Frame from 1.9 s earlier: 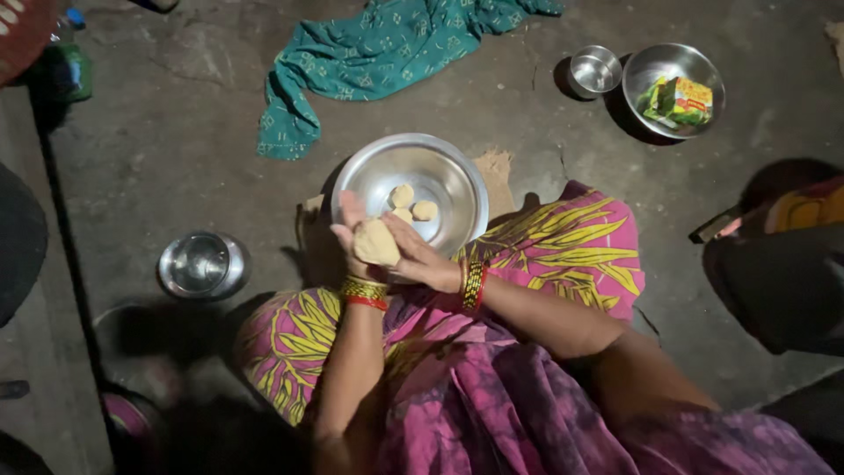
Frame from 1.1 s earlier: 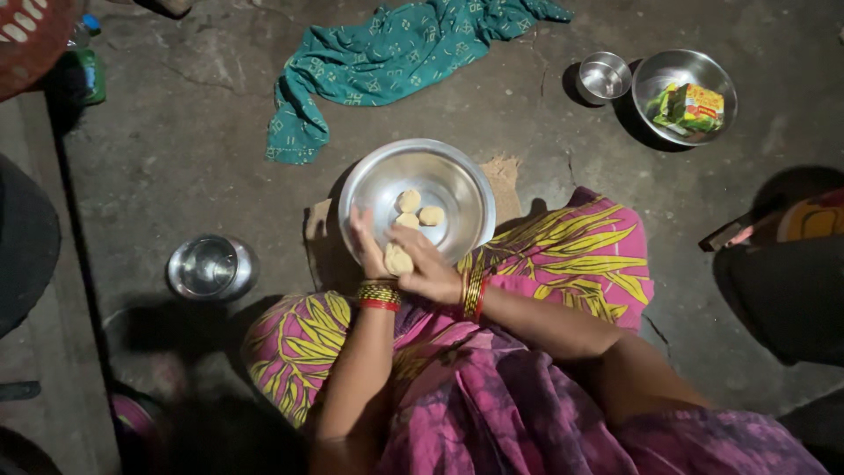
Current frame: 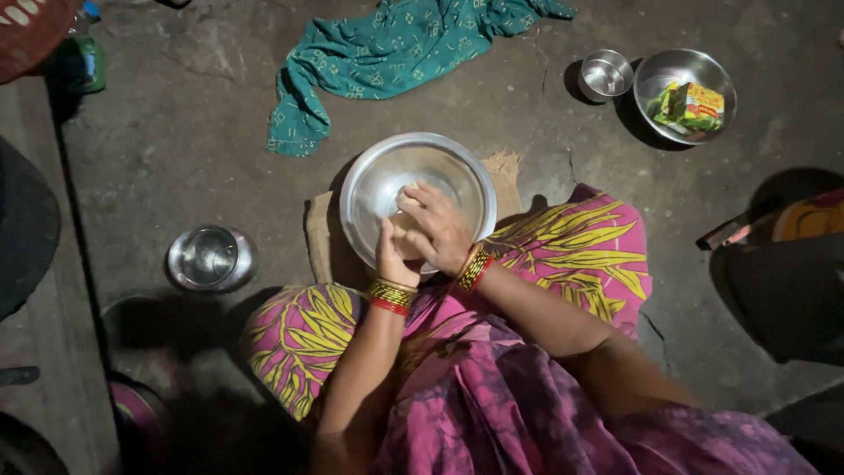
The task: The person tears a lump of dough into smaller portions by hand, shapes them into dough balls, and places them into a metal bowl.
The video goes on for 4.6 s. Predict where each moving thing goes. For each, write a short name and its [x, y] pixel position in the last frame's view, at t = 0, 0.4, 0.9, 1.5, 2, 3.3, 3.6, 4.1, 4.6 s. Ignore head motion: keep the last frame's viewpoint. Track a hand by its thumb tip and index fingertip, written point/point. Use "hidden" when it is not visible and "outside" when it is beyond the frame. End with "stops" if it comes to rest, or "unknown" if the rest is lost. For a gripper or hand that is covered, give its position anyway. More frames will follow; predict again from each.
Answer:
large lump of dough: [406, 237] [430, 224] [410, 222] [435, 223] [411, 230] [402, 228] [405, 226] [404, 229] [395, 223]
left hand: [382, 220]/[406, 207] [402, 217]/[434, 207] [402, 217]/[392, 205] [425, 240]/[389, 191] [411, 228]/[396, 207] [376, 217]/[383, 205] [386, 217]/[379, 205] [385, 217]/[384, 209] [377, 217]/[366, 206]
right hand: [407, 235]/[403, 202] [439, 193]/[445, 198] [411, 232]/[413, 197] [447, 189]/[451, 188] [421, 231]/[420, 205] [414, 256]/[414, 213] [427, 235]/[427, 222] [426, 257]/[416, 228] [423, 240]/[421, 224]

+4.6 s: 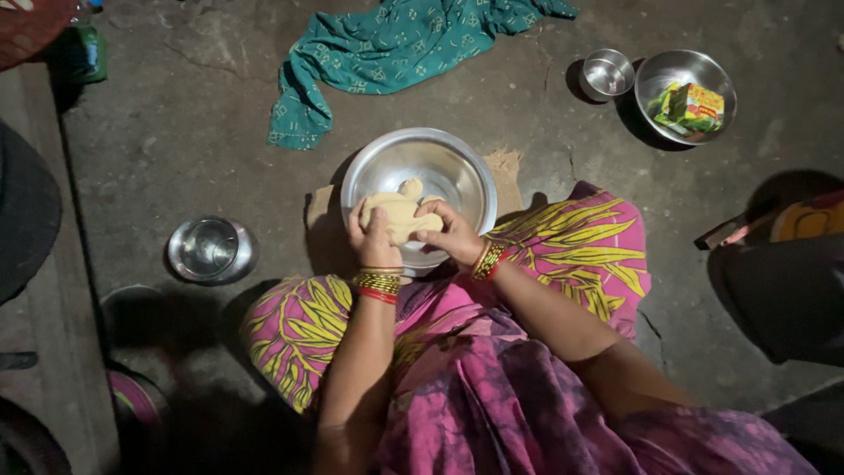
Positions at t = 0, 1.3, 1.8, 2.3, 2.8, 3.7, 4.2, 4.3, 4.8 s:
large lump of dough: [394, 216] [397, 219] [399, 223] [384, 217] [362, 213] [374, 216] stops
small dough ball: hidden hidden hidden [425, 246] [445, 241] [451, 205] [467, 219] [468, 217] [464, 193]
left hand: [377, 210]/[366, 199] [388, 208]/[375, 197] [383, 209]/[379, 205] [372, 204]/[356, 197] [346, 204]/[336, 203] stops
right hand: [422, 234]/[421, 218] [424, 229]/[428, 223] [427, 245]/[420, 222] [425, 230]/[418, 230] [456, 216]/[438, 224] [462, 206]/[451, 183] [459, 197]/[462, 194] [469, 190]/[468, 190] [486, 184]/[474, 178]

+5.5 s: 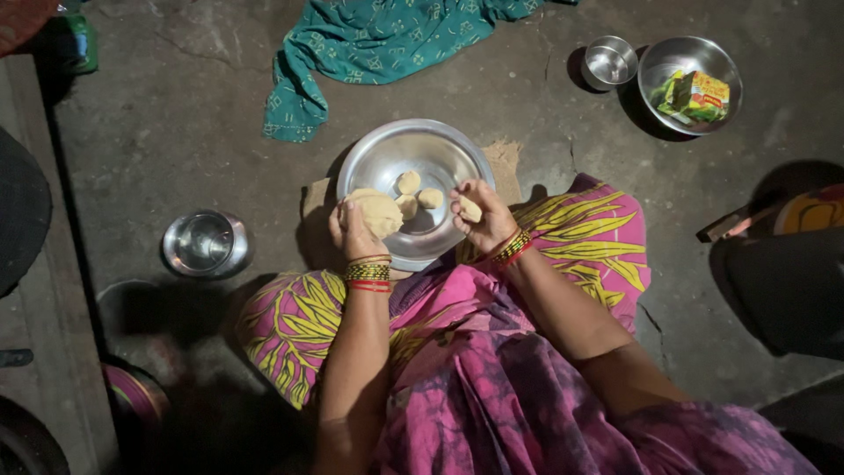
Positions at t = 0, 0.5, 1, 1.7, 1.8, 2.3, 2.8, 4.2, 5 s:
large lump of dough: [373, 214] [374, 215] [375, 215] [385, 216] [386, 216] [405, 216] [432, 214] [401, 217] [395, 216]
small dough ball: [470, 208] [457, 196] [472, 212] [442, 183] [429, 163] [421, 166] stops
left hand: [350, 206]/[340, 202] [350, 206]/[341, 203] [351, 206]/[342, 201] [359, 206]/[351, 202] [364, 206]/[355, 204] [374, 220]/[398, 204] [450, 229]/[414, 190] [386, 207]/[383, 195] [391, 210]/[377, 195]
right hand: [483, 186]/[471, 193] [479, 186]/[460, 180] [470, 188]/[471, 186] [447, 172]/[448, 154] [420, 199]/[428, 164] [398, 228]/[401, 203] [439, 186]/[443, 193] [412, 228]/[412, 209] [423, 232]/[420, 216]

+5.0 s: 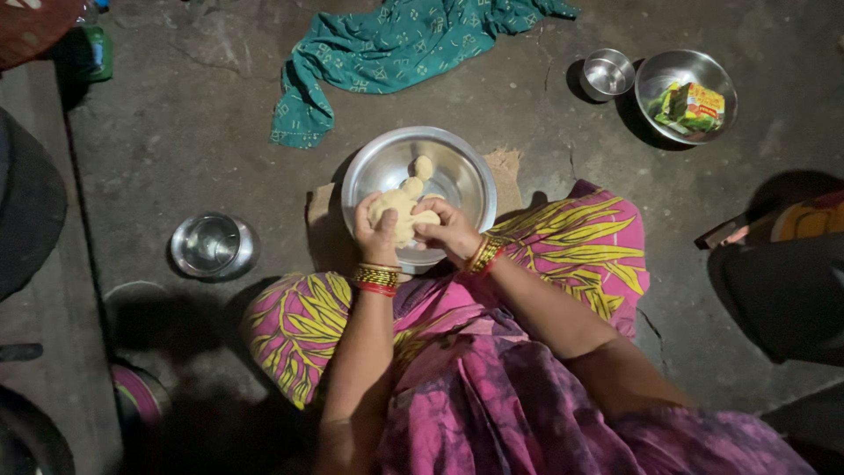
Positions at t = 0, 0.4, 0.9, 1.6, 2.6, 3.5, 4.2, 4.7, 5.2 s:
large lump of dough: [396, 216] [397, 220] [400, 220] [392, 222] [368, 214] stops
small dough ball: hidden hidden hidden hidden [448, 224] [472, 189] [472, 214] [475, 198] [484, 189]
left hand: [391, 211]/[377, 196] [378, 207]/[371, 202] [394, 208]/[386, 196] [375, 208]/[374, 205] [350, 203]/[343, 200] stops
right hand: [423, 232]/[420, 216] [410, 244]/[407, 205] [420, 225]/[418, 216] [410, 247]/[404, 212] [448, 206]/[447, 195] [486, 177]/[460, 169] [481, 173]/[471, 195] [481, 177]/[463, 179] [470, 184]/[477, 177]

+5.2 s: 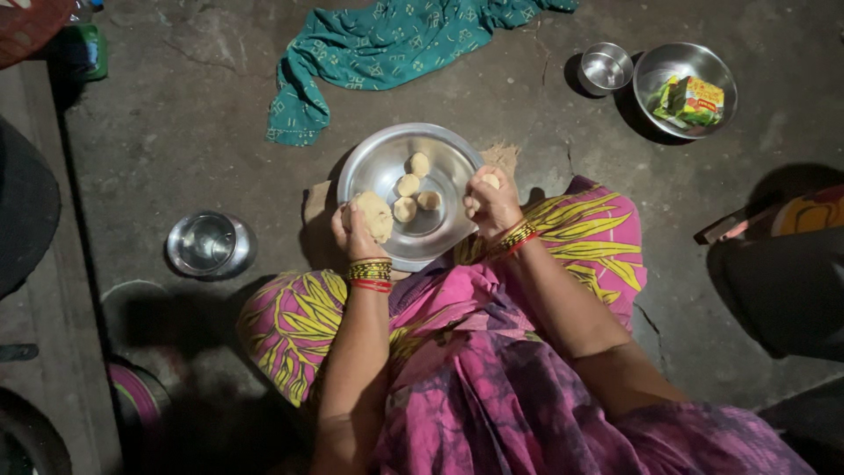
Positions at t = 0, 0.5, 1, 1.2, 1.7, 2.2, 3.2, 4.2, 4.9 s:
large lump of dough: [372, 216] [374, 215] [402, 223] [405, 223] [426, 209] [423, 218] [408, 226] [409, 222] [403, 219]
small dough ball: [485, 187] [477, 199] [445, 184] stops
left hand: [351, 206]/[346, 202] [354, 204]/[348, 201] [385, 208]/[379, 201] [407, 210]/[396, 189] [448, 233]/[418, 192] [420, 223]/[402, 188] [392, 208]/[397, 199] [394, 211]/[393, 200] [402, 215]/[395, 200]
right hand: [472, 182]/[478, 175] [478, 173]/[477, 180] [426, 206]/[424, 183] [398, 235]/[404, 203] [438, 197]/[438, 185] [436, 214]/[436, 198] [419, 243]/[414, 203] [422, 236]/[422, 202] [430, 225]/[430, 215]

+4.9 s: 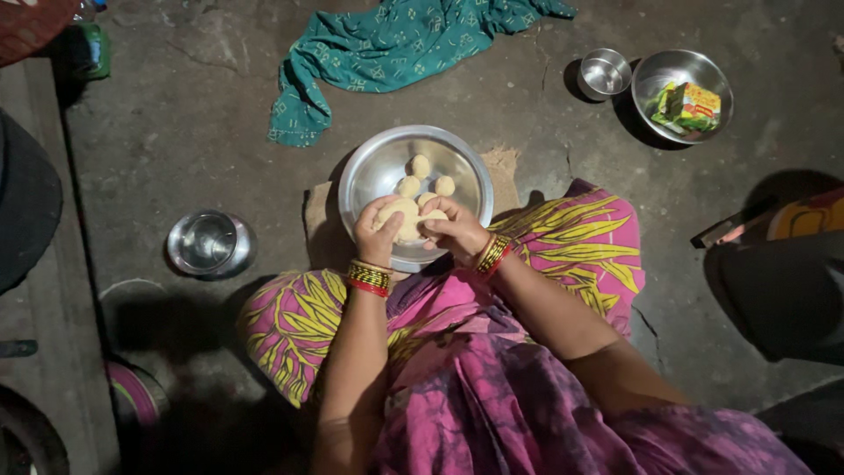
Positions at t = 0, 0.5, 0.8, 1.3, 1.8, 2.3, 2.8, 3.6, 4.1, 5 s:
large lump of dough: [402, 219] [403, 230] [404, 219] [370, 208] [370, 212] stops
small dough ball: hidden hidden hidden [457, 215] [480, 205] [468, 191] [470, 217] [472, 205] [478, 207] [472, 204]
left hand: [401, 214]/[395, 199] [392, 210]/[395, 204] [402, 211]/[399, 201] [356, 201]/[352, 193] stops
right hand: [430, 225]/[430, 215] [420, 242]/[414, 206] [428, 225]/[428, 213] [465, 194]/[454, 197] [491, 173]/[483, 180] [481, 180]/[458, 174] [477, 178]/[468, 200] [463, 195]/[463, 186] [485, 171]/[483, 184] [473, 186]/[467, 182]

